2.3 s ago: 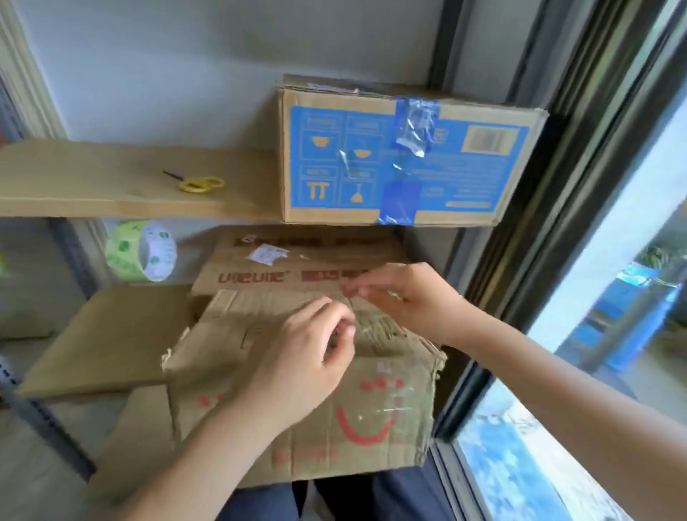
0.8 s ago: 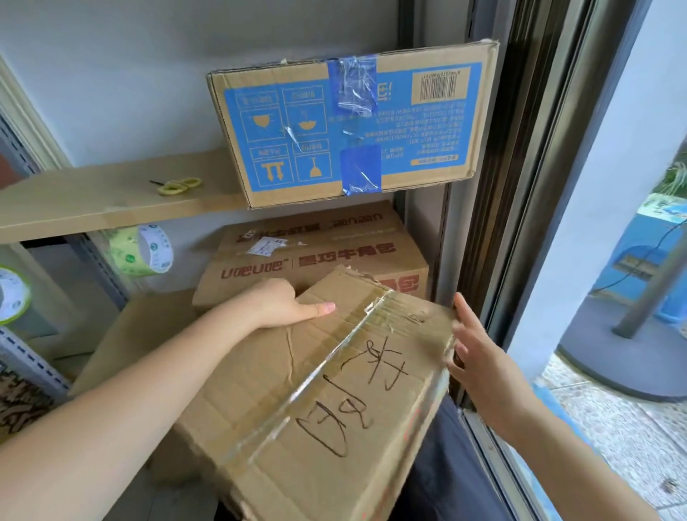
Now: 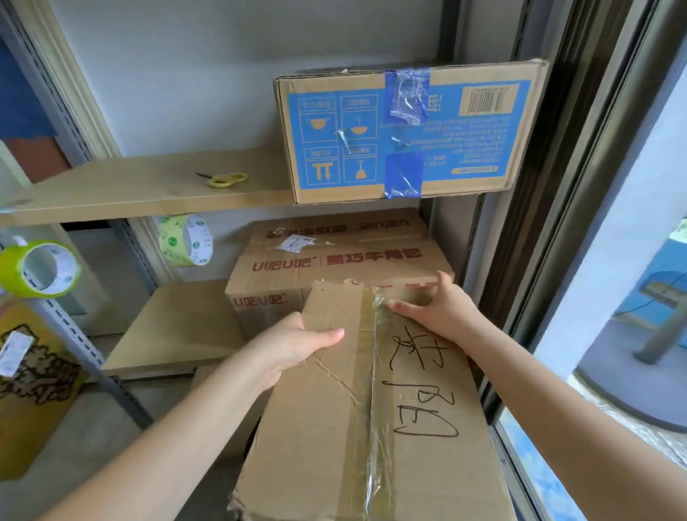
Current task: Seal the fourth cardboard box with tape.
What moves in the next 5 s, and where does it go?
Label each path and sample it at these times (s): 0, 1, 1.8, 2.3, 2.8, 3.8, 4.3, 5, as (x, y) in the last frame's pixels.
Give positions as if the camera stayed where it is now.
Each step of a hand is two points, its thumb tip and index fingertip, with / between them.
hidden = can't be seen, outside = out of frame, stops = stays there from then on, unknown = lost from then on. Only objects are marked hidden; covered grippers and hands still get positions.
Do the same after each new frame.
worn cardboard box with black handwriting and red smiley print: (370, 408) (365, 429) (322, 376) (281, 334) (281, 334) (301, 373) (308, 391) (310, 401)
clear tape roll with green-patterned core: (186, 241) (186, 241) (186, 241) (186, 241) (180, 251) (433, 326) (451, 332) (451, 374)
left hand: (347, 329)/(328, 326) (321, 356)/(316, 342) (310, 263)/(288, 261) (148, 244)/(141, 251) (173, 203)/(180, 218) (456, 336)/(457, 318) (473, 317)/(482, 314) (451, 339)/(467, 379)
right hand: (385, 300)/(424, 281) (405, 345)/(399, 341) (417, 309)/(446, 295) (237, 216)/(251, 243) (161, 197)/(161, 218) (388, 282)/(392, 304) (376, 286)/(370, 304) (365, 309)/(361, 312)

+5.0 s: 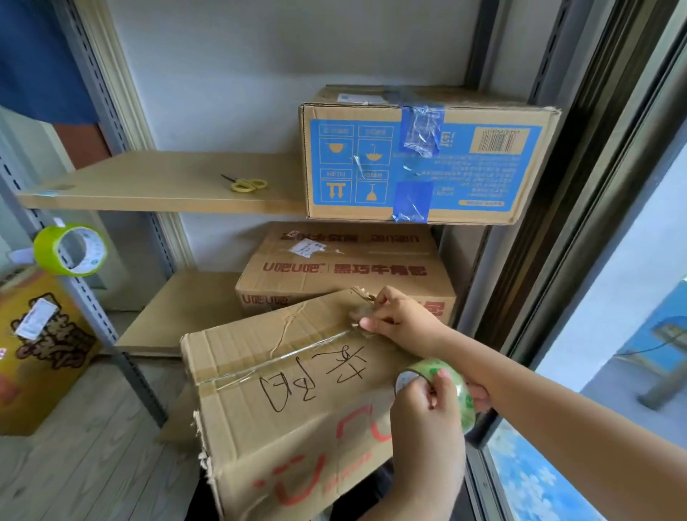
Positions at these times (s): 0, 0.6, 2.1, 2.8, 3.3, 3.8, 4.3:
worn cardboard box with black handwriting and red smiley print: (301, 403) (306, 397) (306, 401) (329, 412) (318, 402) (320, 414) (299, 403)
clear tape roll with green-patterned core: (435, 395) (433, 402) (433, 442) (406, 342) (413, 337) (420, 463) (421, 425)
left hand: (437, 364)/(448, 403) (448, 380)/(459, 407) (416, 378)/(394, 317) (376, 307)/(368, 320) (387, 313)/(397, 286) (412, 312)/(399, 288) (417, 349)/(402, 304)
right hand: (362, 322)/(358, 324) (357, 317)/(353, 290) (422, 377)/(428, 372) (420, 321)/(425, 343) (433, 318)/(414, 353) (408, 403)/(411, 442) (429, 357)/(392, 372)

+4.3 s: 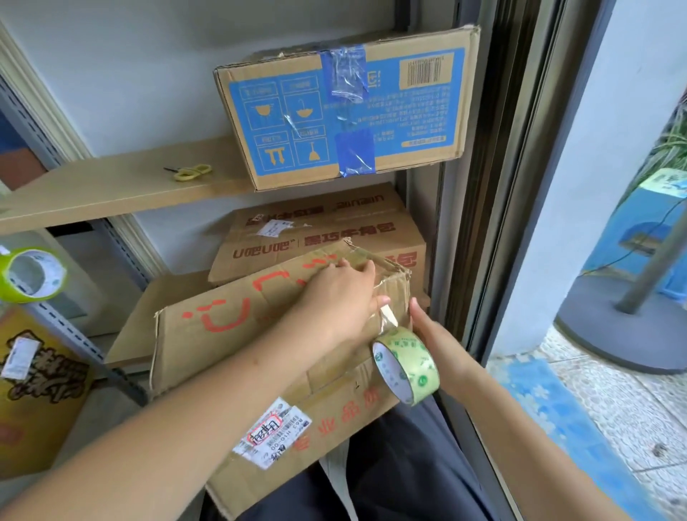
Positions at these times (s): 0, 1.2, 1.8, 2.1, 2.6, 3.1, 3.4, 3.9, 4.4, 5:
worn cardboard box with black handwriting and red smiley print: (284, 371) (289, 361) (291, 362) (269, 359) (273, 375) (264, 366) (272, 364) (279, 356) (245, 365) (264, 363)
clear tape roll with green-patterned core: (406, 366) (363, 321) (369, 413) (373, 411) (381, 348) (306, 242) (299, 249) (377, 366) (359, 354) (346, 281)
left hand: (387, 296)/(368, 258) (333, 268)/(340, 257) (329, 267)/(337, 255) (380, 356)/(358, 293) (369, 280)/(334, 299) (290, 247)/(298, 248) (286, 250)/(298, 246) (290, 244)/(295, 243) (337, 294)/(312, 251) (292, 242)/(279, 254)
right hand: (400, 301)/(370, 325) (355, 285)/(378, 321) (355, 378)/(359, 403) (351, 375)/(354, 399) (389, 302)/(370, 329) (322, 254)/(327, 253) (302, 241)/(301, 255) (368, 328)/(383, 360) (390, 310)/(365, 325) (362, 288)/(356, 290)

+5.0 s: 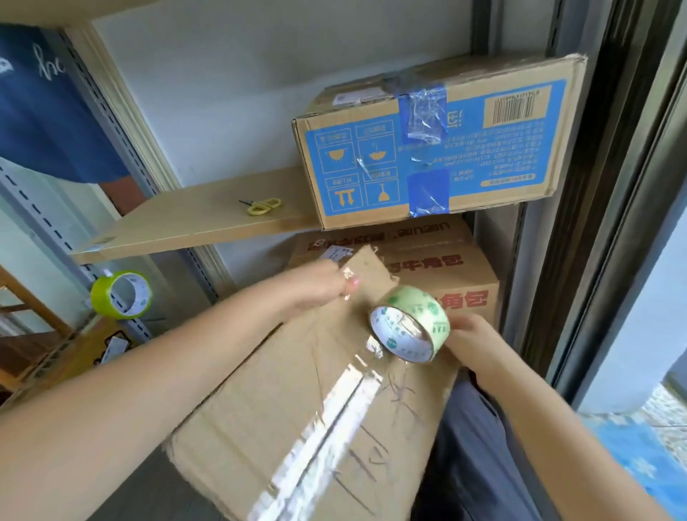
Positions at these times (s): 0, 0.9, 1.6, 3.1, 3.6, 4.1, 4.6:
worn cardboard box with black handwriting and red smiley print: (322, 408) (350, 455) (341, 428) (321, 427) (330, 430) (330, 430) (325, 436)
clear tape roll with green-patterned core: (409, 324) (517, 366) (457, 409) (408, 404) (444, 398) (461, 344) (432, 330)
yellow-handled scissors: (260, 205) (260, 205) (260, 205) hidden hidden (407, 452) (396, 380)
left hand: (355, 282)/(341, 292) (337, 322)/(319, 302) (361, 356)/(360, 319) (395, 398)/(403, 397) (436, 389)/(442, 395) (439, 372)/(455, 361) (422, 341)/(428, 330)
right hand: (427, 333)/(420, 336) (515, 360)/(478, 342) (440, 388)/(426, 347) unknown

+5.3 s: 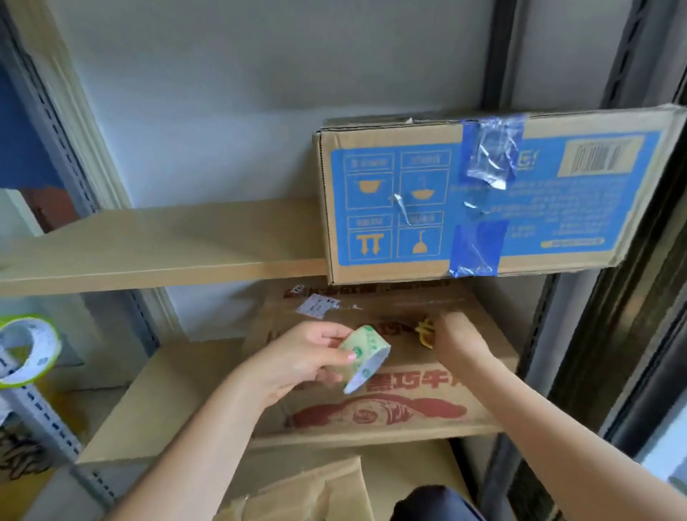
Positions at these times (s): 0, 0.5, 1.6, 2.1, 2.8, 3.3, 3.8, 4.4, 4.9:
worn cardboard box with black handwriting and red smiley print: (306, 497) (306, 497) (306, 497) (306, 497) (306, 497) outside outside outside outside
clear tape roll with green-patterned core: (364, 359) (386, 395) (264, 305) (255, 322) (253, 310) stops
left hand: (354, 362)/(363, 346) (359, 403)/(390, 373) (253, 246)/(257, 253) (269, 258)/(258, 252) (271, 233)/(272, 215) (359, 463)/(323, 384) (292, 491)/(311, 497) (307, 428)/(313, 396) outside/(274, 446)
right hand: (436, 336)/(432, 330) (393, 371)/(408, 397) (245, 258)/(251, 297) (243, 270)/(245, 307) (266, 287)/(267, 333) (450, 483)/(451, 449) (438, 491)/(414, 488) (562, 376)/(473, 396) outside/(443, 421)

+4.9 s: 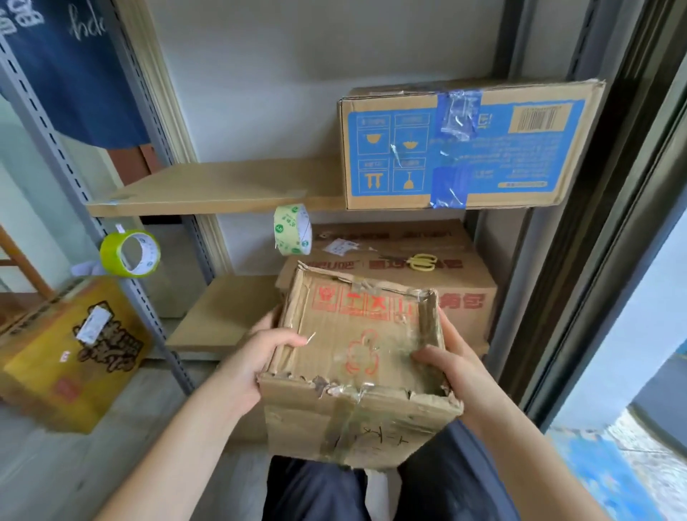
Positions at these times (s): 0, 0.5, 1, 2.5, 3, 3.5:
worn cardboard box with black handwriting and red smiley print: (360, 365) (324, 435) (294, 432) (193, 417) (257, 427) (286, 394)
left hand: (308, 347)/(304, 307) (298, 378)/(298, 389) (257, 421)/(254, 416) (167, 425)/(186, 427) (246, 433)/(255, 435) (286, 397)/(280, 402)
right hand: (408, 356)/(414, 299) (371, 396)/(381, 397) (323, 415)/(332, 410) (197, 388)/(200, 341) (256, 390)/(249, 379) (295, 382)/(292, 370)

